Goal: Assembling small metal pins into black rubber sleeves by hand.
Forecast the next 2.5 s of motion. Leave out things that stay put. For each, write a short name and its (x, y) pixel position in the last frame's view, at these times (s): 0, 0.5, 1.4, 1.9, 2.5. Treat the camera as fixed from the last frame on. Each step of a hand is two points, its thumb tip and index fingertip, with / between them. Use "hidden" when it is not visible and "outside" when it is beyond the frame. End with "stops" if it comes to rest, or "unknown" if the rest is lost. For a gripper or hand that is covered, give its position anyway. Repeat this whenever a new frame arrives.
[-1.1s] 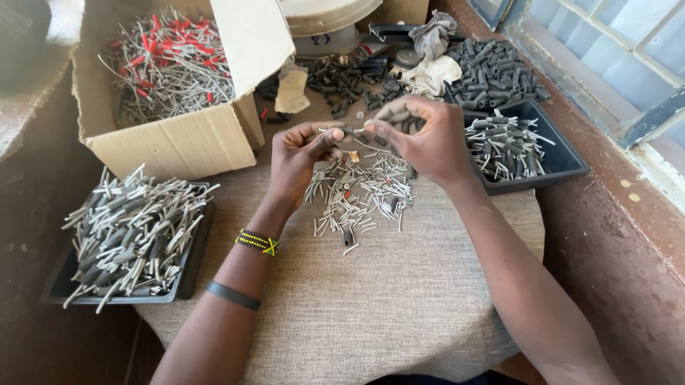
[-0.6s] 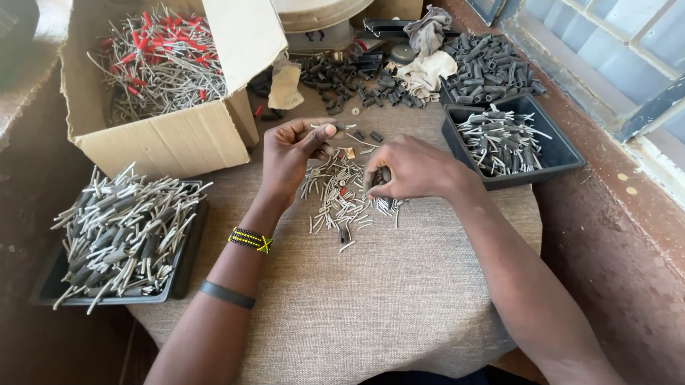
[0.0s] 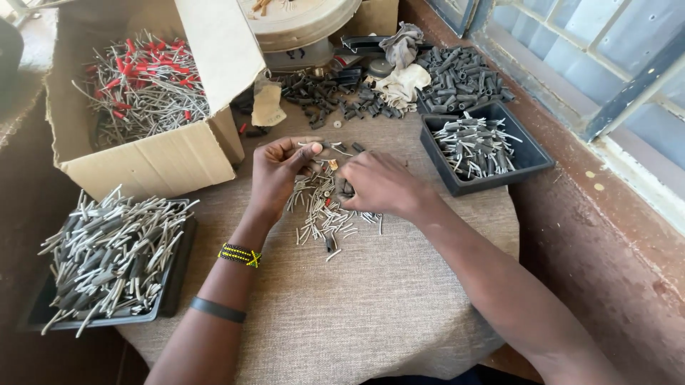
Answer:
handful of black rubber sleeves: (346, 187) (366, 139) (366, 145) (369, 134) (374, 137)
right hand: (343, 202)/(359, 195) (345, 142)/(342, 134) (343, 142)/(338, 138) (346, 132)/(341, 124) (348, 145)/(348, 125)

